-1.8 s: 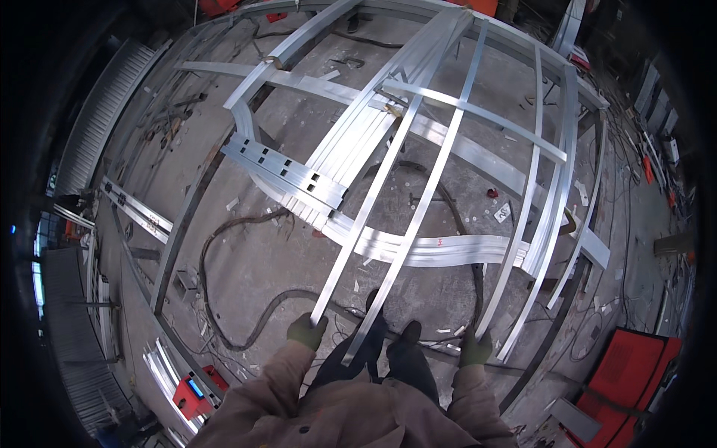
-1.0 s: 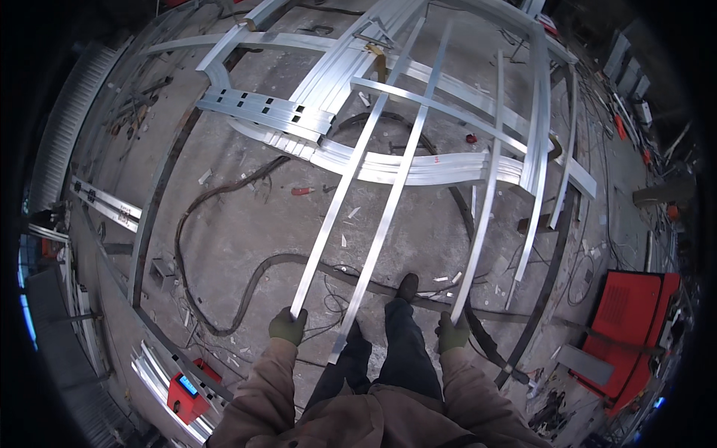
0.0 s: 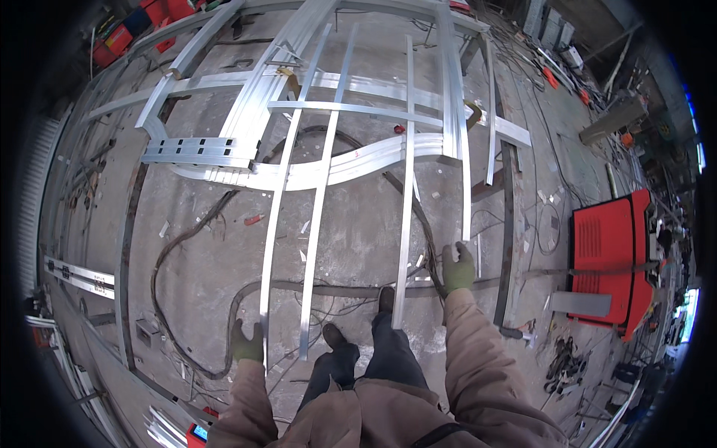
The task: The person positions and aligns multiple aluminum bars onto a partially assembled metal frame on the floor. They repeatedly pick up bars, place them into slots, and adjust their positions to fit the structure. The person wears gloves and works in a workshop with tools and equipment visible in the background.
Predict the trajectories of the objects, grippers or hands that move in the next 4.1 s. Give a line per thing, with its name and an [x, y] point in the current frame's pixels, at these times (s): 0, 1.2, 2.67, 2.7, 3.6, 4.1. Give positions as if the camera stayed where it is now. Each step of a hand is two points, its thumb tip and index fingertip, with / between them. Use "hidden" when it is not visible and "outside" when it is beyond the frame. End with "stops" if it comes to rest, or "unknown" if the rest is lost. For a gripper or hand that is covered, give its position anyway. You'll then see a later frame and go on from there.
long aluminum bar: [465, 155] [461, 157] [371, 213] [371, 213] [375, 221] [375, 220]
short slotted aluminum crossbar: [358, 109] [358, 109] [323, 108] stops
left hand: [257, 324]/[238, 320] [399, 365]/[375, 354] [367, 353]/[355, 359] [365, 353]/[354, 359] stops
right hand: [446, 246]/[461, 242] [388, 328]/[382, 322] [376, 120]/[378, 110] stops

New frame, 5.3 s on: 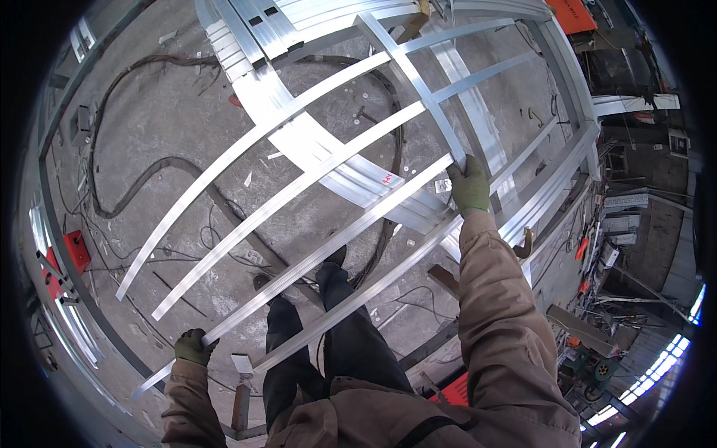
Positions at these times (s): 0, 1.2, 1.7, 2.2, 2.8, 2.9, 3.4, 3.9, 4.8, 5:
long aluminum bar: [338, 241] [338, 238] [338, 239] [340, 239] [345, 240] [344, 240] [360, 226] [385, 205] [385, 205] [380, 207]
short slotted aluminum crossbar: [418, 84] [418, 84] [417, 84] [417, 83] [418, 83] [418, 84] [421, 84] [422, 94] [434, 100] [427, 107]
left hand: [216, 343]/[203, 335] [209, 339]/[196, 329] [211, 341]/[198, 332] [216, 339]/[202, 332] [226, 344]/[212, 336] [228, 345]/[214, 337] [247, 323]/[232, 316] [311, 283]/[294, 256] [258, 316]/[239, 293] [230, 332]/[214, 316]
right hand: [450, 164]/[459, 157] [450, 166]/[459, 159] [450, 165]/[459, 157] [451, 166]/[459, 156] [450, 165]/[460, 158] [451, 164]/[460, 157] [450, 164]/[460, 158] [448, 168]/[457, 162] [451, 174]/[469, 160] [431, 211]/[459, 196]

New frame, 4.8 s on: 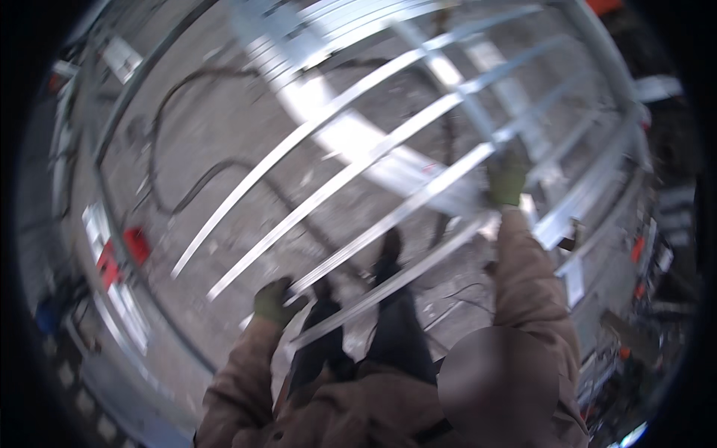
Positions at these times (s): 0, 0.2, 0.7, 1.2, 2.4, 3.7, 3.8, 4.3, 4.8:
long aluminum bar: [316, 121] [316, 121] [316, 121] [365, 87] [472, 36] [469, 44] [467, 43] [466, 45] [450, 58]
long aluminum bar: [367, 158] [367, 158] [367, 158] [405, 130] [505, 77] [501, 79] [500, 79] [497, 78] [486, 93]
long aluminum bar: [470, 228] [470, 228] [441, 253] [477, 229] [588, 144] [579, 131] [577, 131] [577, 133] [566, 138]
long aluminum bar: [426, 194] [418, 195] [413, 202] [440, 180] [542, 113] [539, 111] [538, 111] [535, 111] [528, 127]
short slotted aluminum crossbar: [459, 90] [447, 96] [468, 121] [479, 121] [575, 64] [576, 55] [574, 55] [575, 56] [605, 116]
left hand: [307, 300]/[291, 280] [280, 313]/[266, 299] [215, 279]/[201, 263] [216, 242]/[210, 238] [352, 105]/[341, 109] [392, 90]/[379, 94] [392, 85]/[379, 90] [395, 92]/[384, 96] [411, 83]/[399, 89]
right hand: [487, 160]/[502, 144] [466, 196]/[492, 179] [320, 322]/[342, 316] [313, 314]/[315, 313] [483, 210]/[478, 215] [503, 190]/[500, 198] [502, 190]/[498, 198] [503, 189]/[499, 196] [507, 187]/[505, 197]

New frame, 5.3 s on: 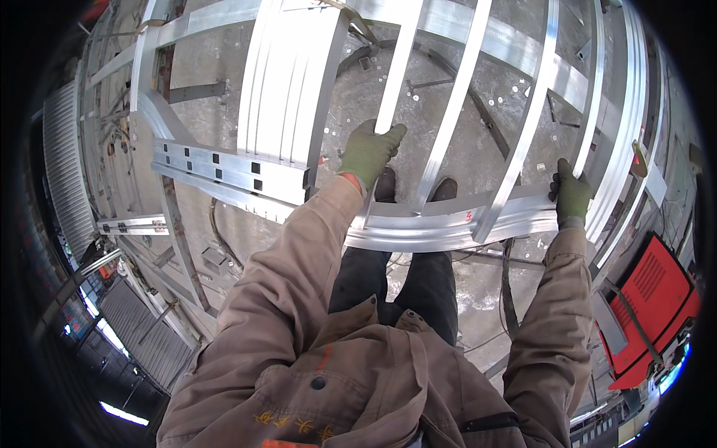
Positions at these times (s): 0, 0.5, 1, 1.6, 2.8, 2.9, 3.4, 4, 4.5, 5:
long aluminum bar: [409, 28] outside outside outside outside outside [416, 4] [411, 15] [420, 23] [416, 15]
long aluminum bar: [475, 39] [485, 1] outside [484, 0] [483, 10] [486, 11] [476, 28] [471, 36] [483, 40] [478, 31]
long aluminum bar: [597, 78] [595, 60] [595, 61] [588, 58] [590, 71] [593, 74] [590, 85] [592, 85] [590, 90] [575, 80]
long aluminum bar: [547, 59] [541, 34] [540, 31] [536, 33] [540, 45] [543, 46] [540, 59] [539, 63] [544, 66] [534, 56]
left hand: [403, 127]/[394, 136] [400, 135]/[393, 140] [400, 131]/[390, 140] [395, 130]/[389, 140] [394, 144]/[381, 143] [396, 152]/[380, 152] [389, 158]/[377, 165] [390, 154]/[381, 162] [397, 157]/[388, 164] [389, 158]/[381, 164]
right hand: [561, 156]/[562, 167] [561, 169]/[567, 175] [566, 166]/[569, 177] [558, 155]/[562, 165] [560, 154]/[567, 161] [562, 155]/[568, 162] [563, 152]/[571, 160] [559, 150]/[570, 156] [563, 156]/[576, 154] [551, 145]/[578, 142]

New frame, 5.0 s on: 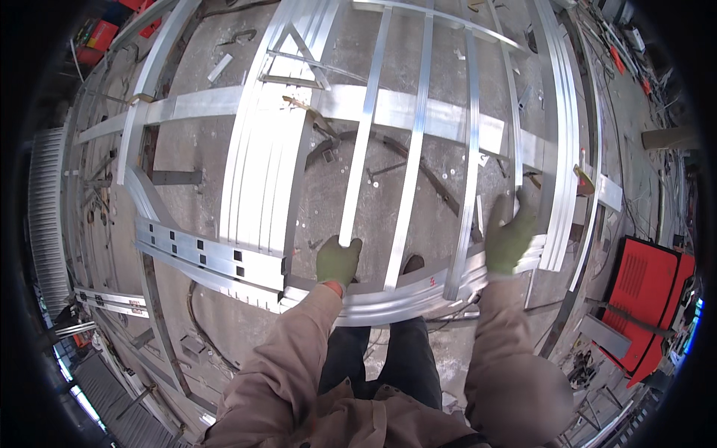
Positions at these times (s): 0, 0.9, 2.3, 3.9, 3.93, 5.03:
long aluminum bar: [369, 106] [373, 98] [374, 121] [378, 102] [378, 102] [372, 112]
long aluminum bar: [421, 112] [424, 124] [489, 227] [557, 188] stops
long aluminum bar: [474, 121] [471, 128] [471, 128] [468, 176] [469, 177] [431, 217]
short slotted aluminum crossbar: [446, 17] [447, 15] [460, 46] [469, 30] [471, 29] [465, 44]
left hand: [356, 240]/[349, 247] [359, 231]/[354, 232] [362, 218]/[359, 219] [362, 230]/[355, 236] [361, 229]/[354, 235] [361, 222]/[355, 224]
right hand: [494, 197]/[520, 186] [388, 275]/[405, 281] [388, 422]/[388, 428] [401, 401]/[412, 402] [400, 407]/[410, 408] [376, 434]/[380, 438]

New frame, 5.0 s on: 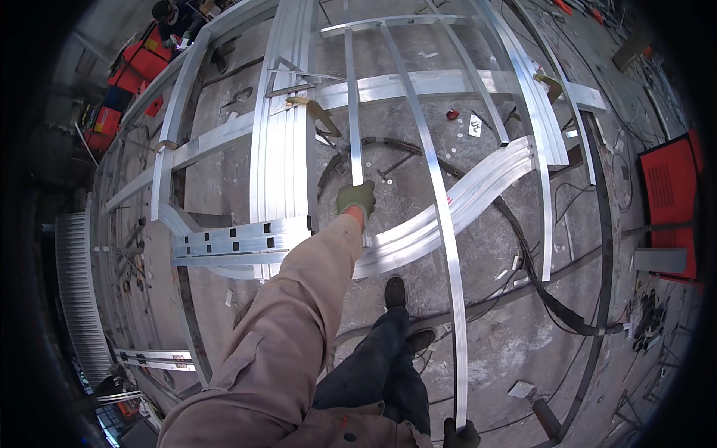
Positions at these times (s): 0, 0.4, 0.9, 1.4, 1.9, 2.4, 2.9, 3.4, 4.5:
long aluminum bar: [434, 168] [437, 168] [423, 168] [430, 176] [443, 183] [433, 184] [440, 186] [443, 186] [418, 185]
right hand: [449, 420]/[456, 426] [450, 417]/[457, 423] [433, 420]/[441, 426] [441, 438]/[450, 441] outside outside outside outside [420, 433]/[430, 423]

